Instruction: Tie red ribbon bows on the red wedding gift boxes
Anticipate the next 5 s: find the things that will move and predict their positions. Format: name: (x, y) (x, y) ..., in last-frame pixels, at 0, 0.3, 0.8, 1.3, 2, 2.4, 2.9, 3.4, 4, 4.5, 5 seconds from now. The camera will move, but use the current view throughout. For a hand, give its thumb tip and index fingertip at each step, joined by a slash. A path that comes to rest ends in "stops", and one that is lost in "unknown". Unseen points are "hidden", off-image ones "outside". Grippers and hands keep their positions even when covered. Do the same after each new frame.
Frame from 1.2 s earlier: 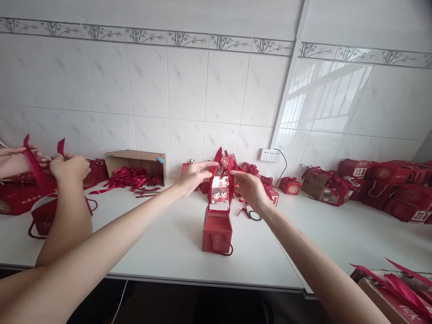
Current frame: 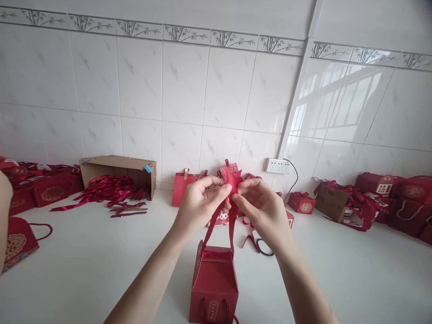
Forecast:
left hand: (231, 186)/(229, 191) (239, 194)/(236, 196) (236, 189)/(235, 194) (233, 186)/(229, 188) (229, 186)/(227, 188) (234, 196)/(230, 190) (235, 194)/(230, 192) (237, 198)/(234, 206) (236, 204)/(236, 206) (237, 202)/(237, 206) (236, 191)/(234, 199)
right hand: (235, 194)/(240, 191) (238, 194)/(246, 185) (242, 194)/(251, 174) (247, 197)/(244, 194) (239, 207)/(227, 203) (241, 206)/(234, 209) (237, 201)/(237, 204) (238, 199)/(242, 207) (237, 203)/(235, 200) (234, 213)/(238, 190) (236, 203)/(234, 198)

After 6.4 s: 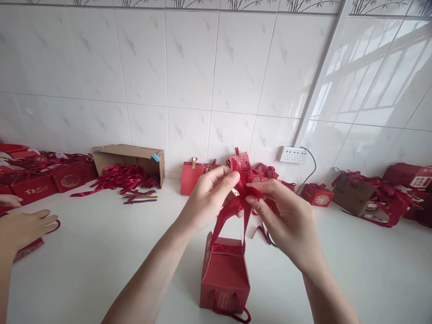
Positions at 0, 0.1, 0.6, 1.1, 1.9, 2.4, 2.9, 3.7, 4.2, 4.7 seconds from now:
red satin ribbon: (242, 193) (242, 192) (242, 198) (245, 192) (242, 193) (242, 191) (247, 188) (253, 191) (240, 203) (223, 236)
left hand: (242, 173)/(239, 189) (241, 172)/(240, 187) (246, 172)/(241, 188) (251, 182)/(244, 193) (251, 181)/(245, 191) (248, 180)/(241, 194) (248, 183)/(242, 192) (254, 183)/(251, 192) (222, 184)/(218, 192) (168, 223)/(166, 228)
right hand: (252, 197)/(246, 192) (257, 194)/(249, 192) (249, 211)/(250, 214) (251, 202)/(249, 194) (251, 196)/(246, 198) (247, 207)/(242, 192) (267, 190)/(264, 188) (268, 192)/(265, 186) (286, 204)/(278, 202) (312, 244)/(305, 238)

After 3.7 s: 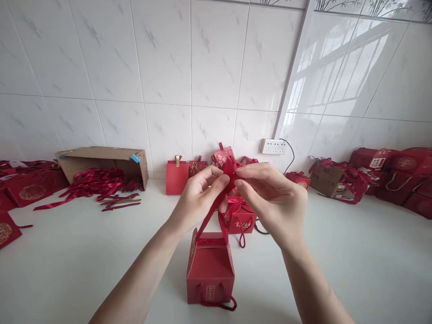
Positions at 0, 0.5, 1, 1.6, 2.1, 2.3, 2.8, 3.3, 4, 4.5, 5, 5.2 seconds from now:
small red gift box with cord handles: (211, 270) (211, 270) (212, 271) (213, 270) (212, 277) (214, 281) (216, 285) (220, 316) outside stops
red satin ribbon: (227, 183) (218, 196) (206, 231) (214, 246) (213, 248) (215, 252) (215, 259) (219, 281) (216, 269) (219, 269) (214, 268) (214, 270)
left hand: (228, 175)/(227, 184) (199, 179)/(197, 188) (149, 225)/(146, 231) (139, 252)/(136, 259) (197, 250)/(191, 262) (198, 256)/(193, 268) (194, 266)/(177, 278) (196, 280)/(180, 292) (206, 275)/(205, 275) (222, 255)/(222, 261) (208, 261)/(209, 260) (209, 276)/(209, 275)
right hand: (241, 182)/(236, 177) (260, 193)/(253, 191) (288, 227)/(282, 222) (303, 255)/(292, 249) (225, 243)/(233, 256) (227, 249)/(231, 260) (239, 254)/(248, 264) (248, 283)/(262, 293) (220, 266)/(215, 267) (218, 271)/(220, 260) (217, 276)/(229, 269) (218, 277)/(226, 271)

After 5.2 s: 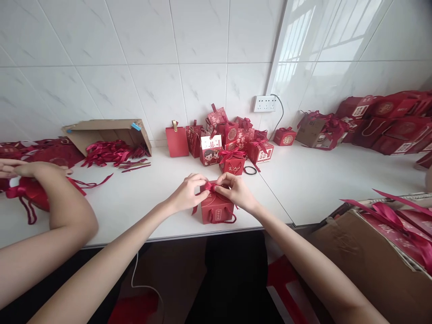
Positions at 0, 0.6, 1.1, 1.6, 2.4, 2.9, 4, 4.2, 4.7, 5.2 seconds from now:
left hand: (208, 190)/(208, 191) (200, 178)/(198, 187) (207, 180)/(203, 187) (216, 172)/(216, 173) (213, 189)/(211, 193) (212, 182)/(215, 190) (198, 193)/(199, 199) (201, 197)/(200, 200) (206, 190)/(195, 202) (207, 195)/(201, 204)
right hand: (213, 186)/(218, 186) (213, 184)/(217, 183) (212, 185)/(212, 182) (214, 186)/(214, 188) (215, 183)/(220, 184) (216, 183)/(219, 185) (233, 190)/(230, 195) (231, 191)/(232, 192) (222, 189)/(233, 199) (222, 189)/(234, 201)

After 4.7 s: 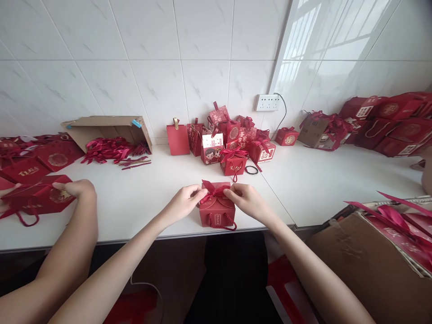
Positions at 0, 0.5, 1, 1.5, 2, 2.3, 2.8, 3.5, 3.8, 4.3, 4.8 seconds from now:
left hand: (208, 191)/(196, 202) (209, 195)/(202, 205) (204, 198)/(196, 205) (204, 186)/(202, 190) (218, 196)/(218, 197) (217, 197)/(217, 199) (217, 195)/(220, 197) (217, 194)/(222, 192) stops
right hand: (223, 190)/(235, 200) (224, 190)/(236, 202) (231, 193)/(235, 201) (227, 169)/(229, 177) (207, 183)/(208, 185) (204, 179)/(207, 181) (231, 189)/(236, 201) (226, 171)/(231, 178) (225, 192)/(230, 200) (227, 194)/(227, 195) (224, 185)/(223, 187)

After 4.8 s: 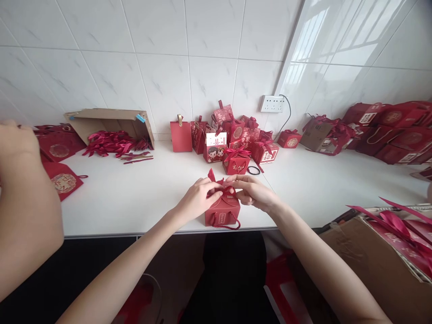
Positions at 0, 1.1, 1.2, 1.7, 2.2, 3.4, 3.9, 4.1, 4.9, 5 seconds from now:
left hand: (220, 192)/(224, 190) (219, 193)/(223, 192) (219, 192)/(223, 191) (220, 193)/(220, 192) (220, 194)/(221, 191) (210, 187)/(209, 184) (208, 193)/(197, 202) (209, 190)/(199, 202) (207, 194)/(198, 203) (207, 194)/(198, 204)
right hand: (229, 183)/(227, 185) (232, 188)/(229, 185) (230, 186)/(228, 186) (228, 186)/(233, 191) (230, 189)/(230, 186) (236, 191)/(236, 189) (239, 193)/(244, 201) (244, 189)/(249, 203) (237, 189)/(245, 201) (237, 189)/(245, 201)

